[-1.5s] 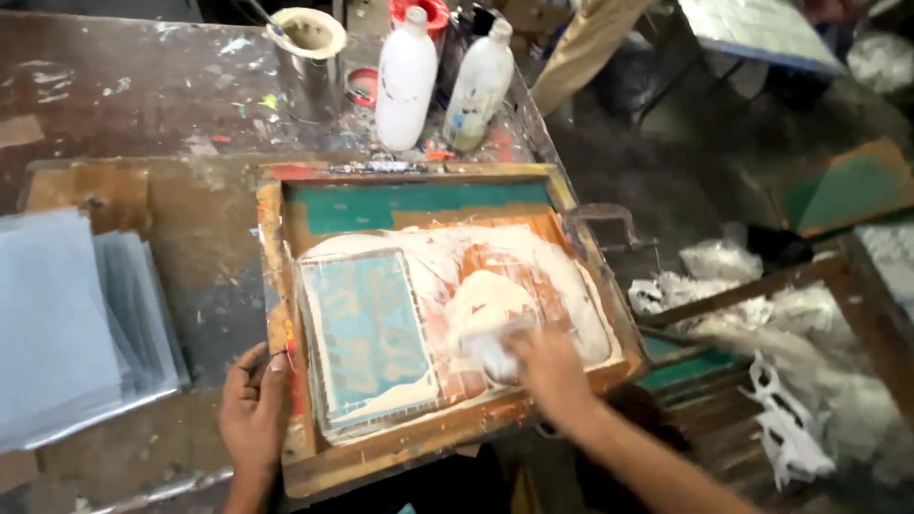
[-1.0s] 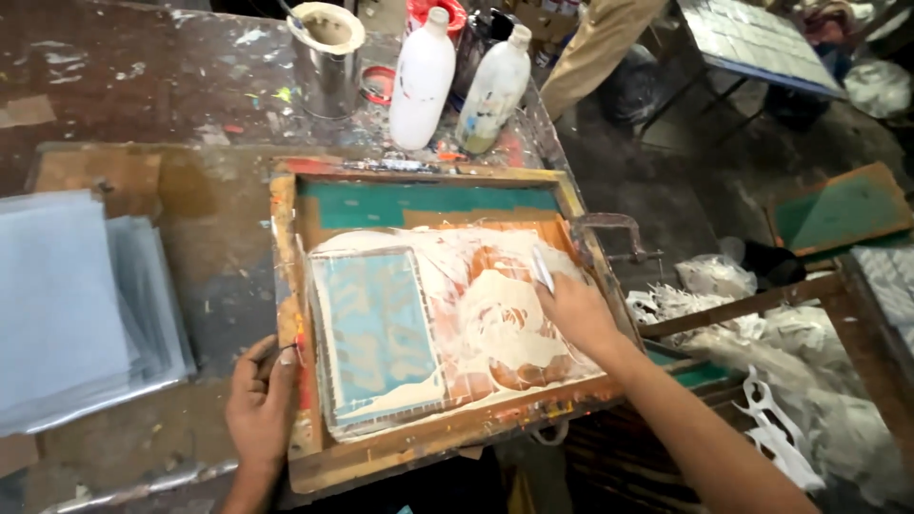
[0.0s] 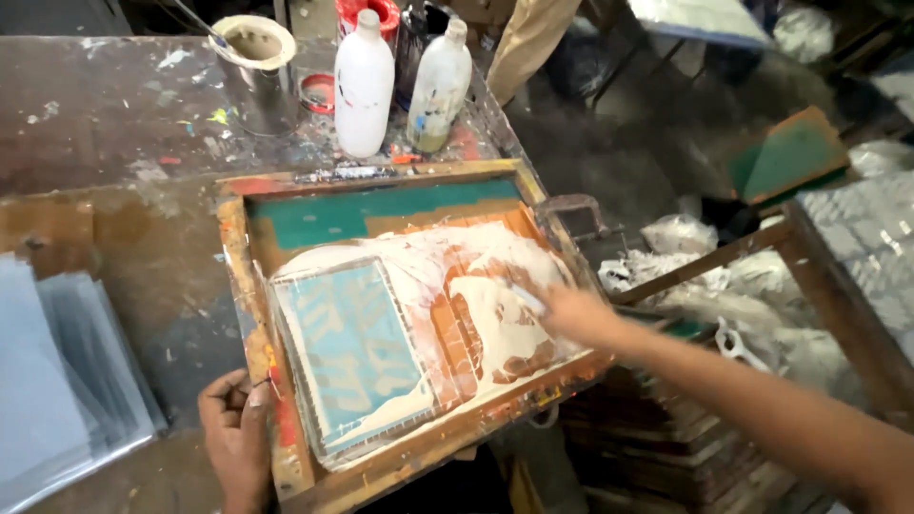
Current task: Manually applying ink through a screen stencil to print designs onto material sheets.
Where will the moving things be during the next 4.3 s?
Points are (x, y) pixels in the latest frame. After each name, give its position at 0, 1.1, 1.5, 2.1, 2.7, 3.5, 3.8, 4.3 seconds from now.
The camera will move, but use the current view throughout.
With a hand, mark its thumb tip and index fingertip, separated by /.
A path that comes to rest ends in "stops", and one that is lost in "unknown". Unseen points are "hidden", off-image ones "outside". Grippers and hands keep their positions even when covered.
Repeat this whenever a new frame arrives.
wooden screen printing frame: (417, 326) (420, 331) (422, 333) (423, 323) (428, 315) (433, 316) (425, 321) (418, 323)
small gray squeegee: (526, 300) (500, 323) (485, 342) (461, 282) (463, 355) (473, 362) (537, 321) (525, 315)
right hand: (539, 315)/(536, 299) (484, 328)/(507, 341) (469, 335)/(491, 337) (455, 301)/(458, 264) (500, 358)/(464, 352) (498, 377)/(456, 378) (558, 345)/(521, 329) (514, 296)/(514, 306)

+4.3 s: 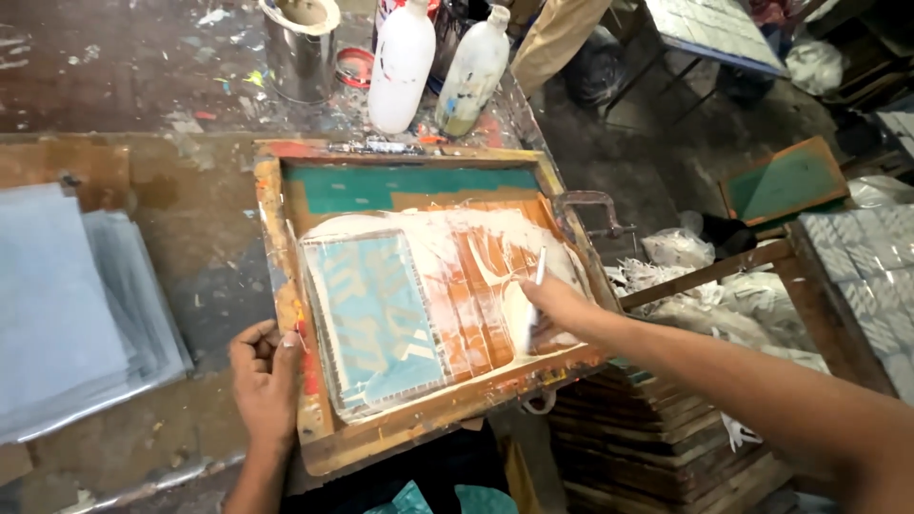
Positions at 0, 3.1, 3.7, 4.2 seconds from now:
wooden screen printing frame: (433, 296) (623, 201) (440, 288) (444, 278)
small gray squeegee: (534, 300) hidden (521, 305) (346, 264)
left hand: (290, 340)/(271, 327) (459, 424)/(429, 356) (299, 368)/(262, 349) (337, 296)/(327, 267)
right hand: (525, 281)/(524, 290) (642, 402)/(648, 381) (540, 327)/(532, 300) (390, 283)/(367, 263)

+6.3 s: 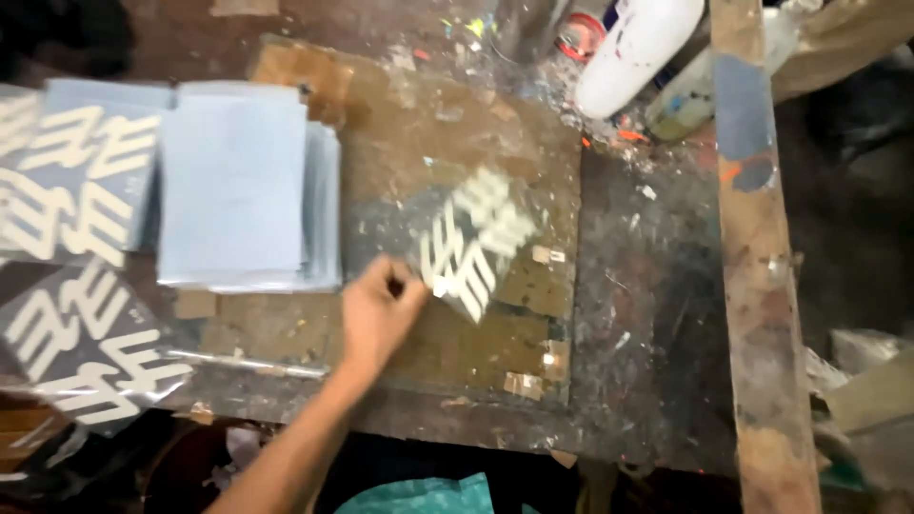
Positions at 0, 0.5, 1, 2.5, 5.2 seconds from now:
wooden screen printing frame: hidden hidden (807, 300) (594, 298) hidden
small gray squeegee: hidden hidden (913, 396) (497, 308) hidden
clear plastic sheet: (474, 243) (318, 34) (318, 34) hidden hidden
clear plastic sheet: hidden (262, 262) (503, 236) hidden (355, 22)
left hand: (415, 278)/(404, 282) (319, 321)/(330, 276) (552, 361)/(539, 289) (465, 348)/(478, 311) (518, 429)/(523, 356)

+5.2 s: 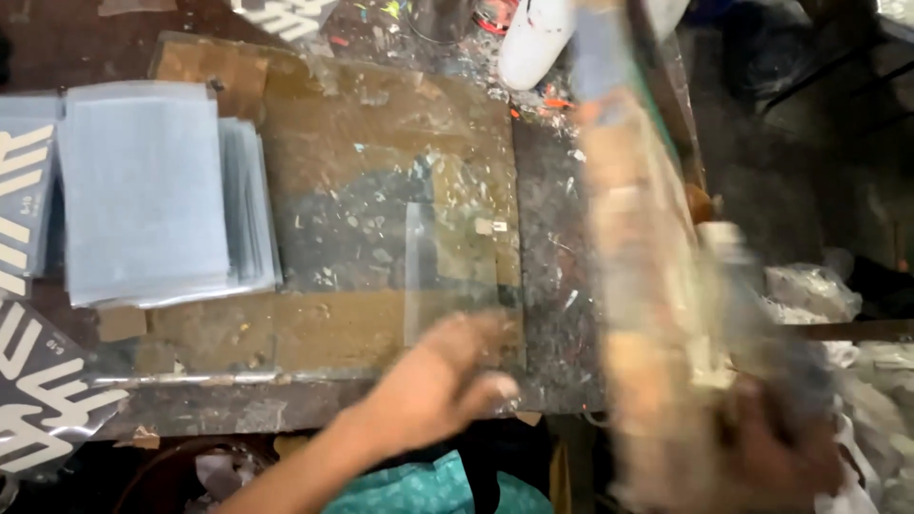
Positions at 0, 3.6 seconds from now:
left hand: (500, 395)/(496, 327) (494, 359)/(483, 292)

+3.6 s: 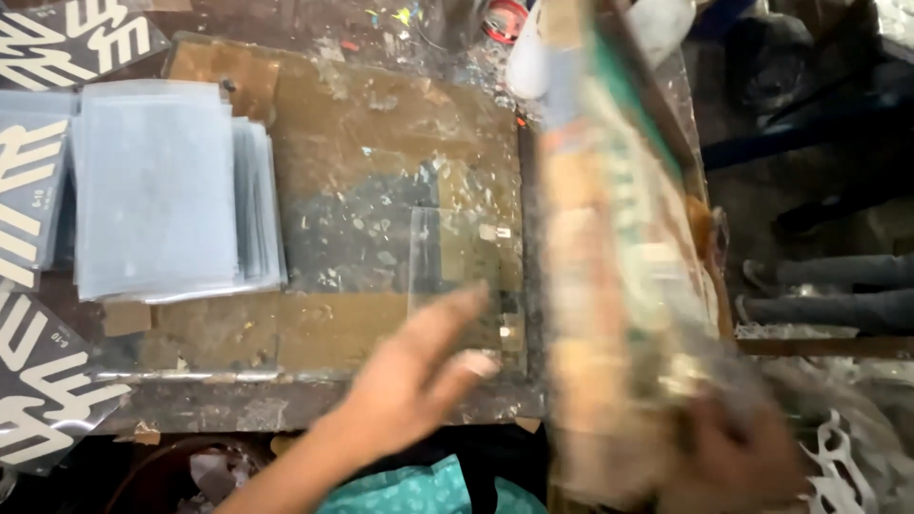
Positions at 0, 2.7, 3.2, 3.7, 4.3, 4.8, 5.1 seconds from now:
small gray squeegee: hidden hidden hidden hidden (627, 353) (577, 294) (575, 362)
clear plastic sheet: hidden (201, 201) (457, 210) (445, 272) hidden hidden hidden
left hand: (487, 374)/(479, 306) (252, 278)/(209, 220) (517, 314)/(495, 251) (478, 397)/(472, 338) (360, 311)/(355, 282) (354, 316)/(350, 287) (377, 327)/(352, 293)

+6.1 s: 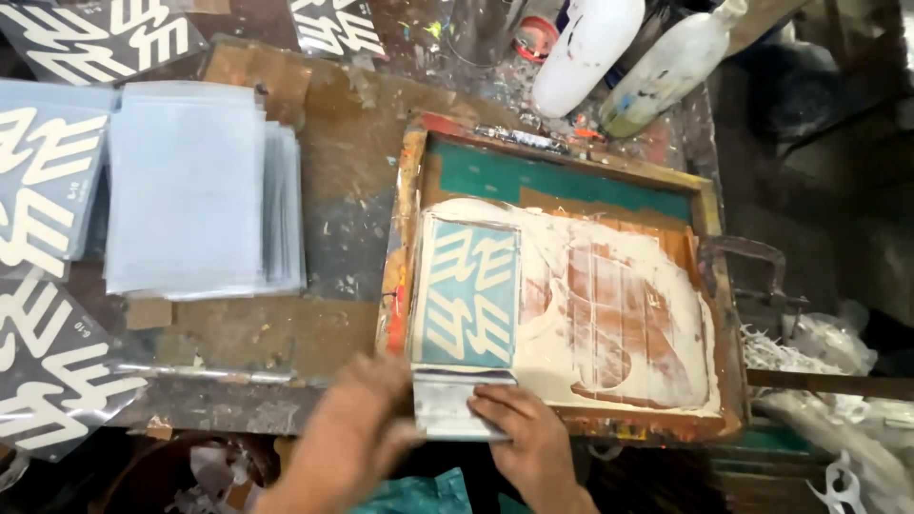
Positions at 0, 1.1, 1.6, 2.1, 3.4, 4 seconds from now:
wooden screen printing frame: (560, 286) hidden hidden hidden (562, 270) (587, 269)
small gray squeegee: (461, 404) hidden hidden hidden (465, 310) (544, 381)
clear plastic sheet: hidden (411, 205) (290, 36) (290, 36) hidden hidden
clear plastic sheet: hidden hidden (303, 219) (474, 258) hidden hidden
left hand: (414, 423)/(405, 366) (352, 260)/(339, 261) (334, 310)/(343, 263) (539, 379)/(524, 300) (445, 354)/(449, 317) (407, 358)/(402, 304)

